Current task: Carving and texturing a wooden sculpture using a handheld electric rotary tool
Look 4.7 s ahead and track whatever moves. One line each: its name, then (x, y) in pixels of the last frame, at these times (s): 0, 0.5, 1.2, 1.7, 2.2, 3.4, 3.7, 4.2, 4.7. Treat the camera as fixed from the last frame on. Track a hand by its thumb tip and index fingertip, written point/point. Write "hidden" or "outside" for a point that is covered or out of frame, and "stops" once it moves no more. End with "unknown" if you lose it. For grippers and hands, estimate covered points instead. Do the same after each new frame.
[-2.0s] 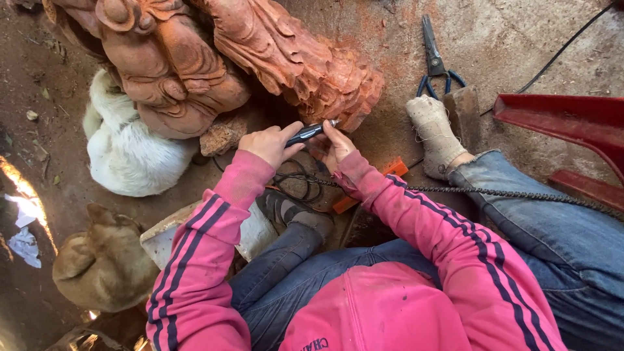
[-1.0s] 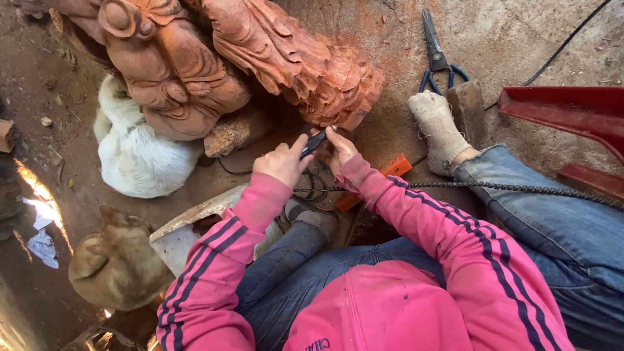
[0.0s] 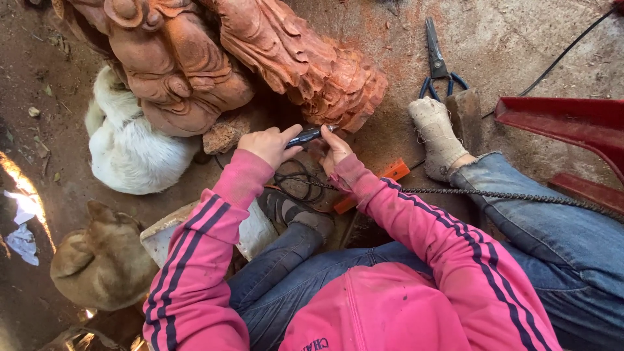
black handheld rotary tool: (304, 137) (304, 137) (301, 136) (301, 136) (304, 136) (357, 168) (370, 157) stops
left hand: (296, 147)/(297, 127) (297, 148)/(297, 128) (292, 148)/(294, 126) (291, 146)/(297, 124) (293, 145)/(300, 124) (373, 179)/(361, 168) (382, 171)/(374, 160) (386, 164)/(380, 154) (384, 168)/(378, 150)
right hand: (321, 124)/(318, 130) (322, 123)/(319, 130) (318, 125)/(315, 131) (317, 125)/(316, 131) (320, 125)/(317, 131) (342, 156)/(355, 155) (353, 143)/(363, 144) (349, 143)/(364, 143) (353, 138)/(374, 136)

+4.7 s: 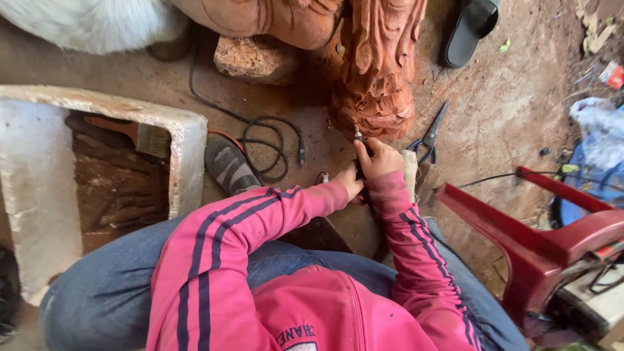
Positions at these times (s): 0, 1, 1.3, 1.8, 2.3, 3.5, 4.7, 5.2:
black handheld rotary tool: (360, 166) (361, 167) (346, 157) (331, 134) (335, 134) (336, 137) (351, 153) (335, 144)
left hand: (374, 185)/(367, 166) (375, 183)/(367, 166) (341, 174)/(336, 162) (329, 142)/(322, 134) (332, 141)/(331, 129) (333, 143)/(328, 134) (353, 166)/(364, 146) (337, 156)/(356, 140)
right hand: (356, 142)/(368, 152) (353, 142)/(370, 154) (361, 142)/(361, 146) (354, 134)/(348, 141) (358, 135)/(354, 145) (359, 135)/(353, 143) (367, 136)/(351, 138) (353, 133)/(341, 139)

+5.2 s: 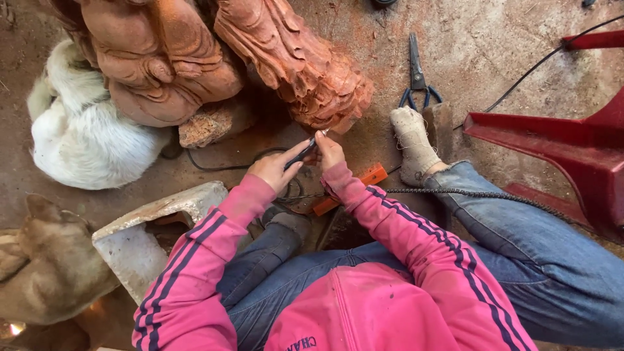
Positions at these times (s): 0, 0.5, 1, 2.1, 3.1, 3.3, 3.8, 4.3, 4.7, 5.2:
black handheld rotary tool: (301, 154) (292, 151) (292, 151) (326, 178) (373, 144) (373, 144) (372, 143) (373, 142) (371, 142) (367, 146)
left hand: (298, 166)/(308, 143) (289, 163)/(296, 141) (290, 163)/(296, 142) (337, 191)/(327, 180) (394, 146)/(394, 131) (394, 147)/(393, 132) (394, 145)/(393, 130) (391, 146)/(389, 131) (389, 147)/(387, 133) (382, 151)/(380, 137)
right hand: (319, 132)/(315, 143) (312, 134)/(308, 143) (314, 133)/(309, 143) (311, 163)/(322, 164) (334, 137)/(356, 133) (336, 134)/(357, 130) stops

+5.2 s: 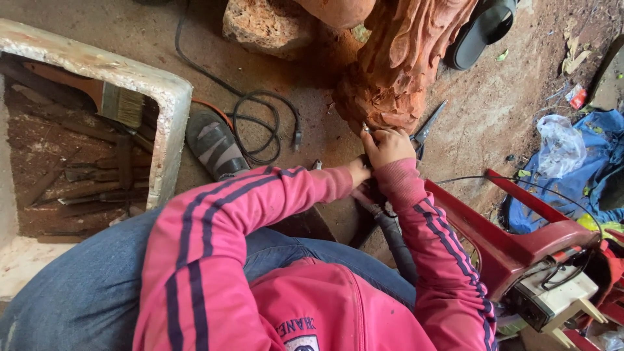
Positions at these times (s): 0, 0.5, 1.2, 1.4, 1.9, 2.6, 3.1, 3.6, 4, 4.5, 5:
black handheld rotary tool: (368, 162) (363, 161) (354, 160) (337, 157) (328, 127) (322, 127) (326, 130) (320, 130) (319, 131) (328, 140) (327, 138)
left hand: (381, 176)/(372, 160) (371, 172)/(362, 154) (362, 173)/(356, 158) (342, 174)/(334, 163) (328, 140)/(320, 129) (321, 138)/(316, 128) (326, 141)/(321, 132) (321, 142)/(317, 132) (323, 140)/(320, 132) (327, 149)/(322, 150) (326, 148)/(320, 147)
right hand: (359, 133)/(375, 147) (358, 128)/(371, 146) (350, 128)/(362, 146) (344, 139)/(348, 156) (353, 120)/(342, 126) (345, 119)/(335, 127) (351, 123)/(340, 131) (344, 122)/(336, 129) (338, 116)/(332, 127) (349, 125)/(344, 140) (345, 123)/(340, 139)

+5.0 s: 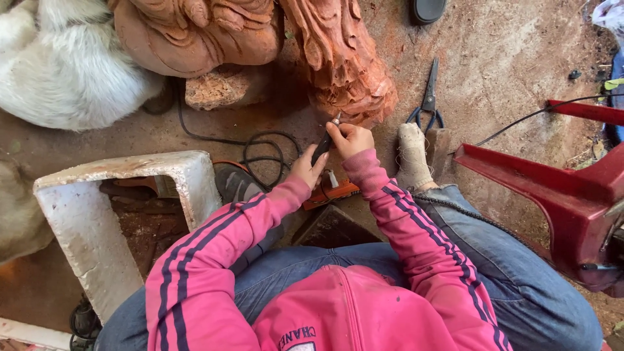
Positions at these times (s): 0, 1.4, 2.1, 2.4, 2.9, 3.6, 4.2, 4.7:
black handheld rotary tool: (323, 146) (358, 150) (359, 149) (355, 151) (361, 150) (353, 155) (349, 155) (345, 157)
left hand: (327, 155)/(326, 156) (366, 153)/(368, 150) (370, 150)/(371, 153) (370, 152)/(370, 156) (375, 151)/(375, 157) (370, 154)/(366, 156) (359, 160)/(354, 164) (358, 162)/(355, 168)
right hand: (328, 127)/(334, 142) (335, 130)/(354, 138) (335, 126)/(350, 136) (331, 129)/(349, 139) (341, 127)/(356, 137) (332, 130)/(346, 141) (339, 126)/(342, 137) (335, 127)/(346, 143)

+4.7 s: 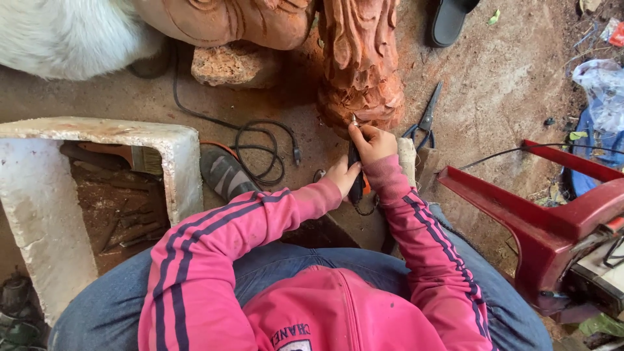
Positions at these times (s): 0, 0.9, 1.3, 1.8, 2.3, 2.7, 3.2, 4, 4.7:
black handheld rotary tool: (354, 159) (358, 160) (343, 143) (327, 133) (340, 141) (342, 153) (321, 130) (341, 153) (356, 160)
left hand: (367, 166)/(360, 171) (373, 167)/(364, 170) (346, 159)/(336, 151) (323, 146)/(315, 146) (343, 157)/(333, 149) (346, 159)/(339, 161) (322, 144)/(314, 130) (354, 170)/(344, 161) (358, 164)/(353, 161)
right hand: (352, 126)/(358, 145) (357, 129)/(357, 141) (360, 120)/(355, 129) (350, 114)/(342, 124) (352, 118)/(345, 119) (352, 121)/(344, 133) (347, 116)/(337, 122) (349, 121)/(344, 129) (362, 121)/(357, 134)

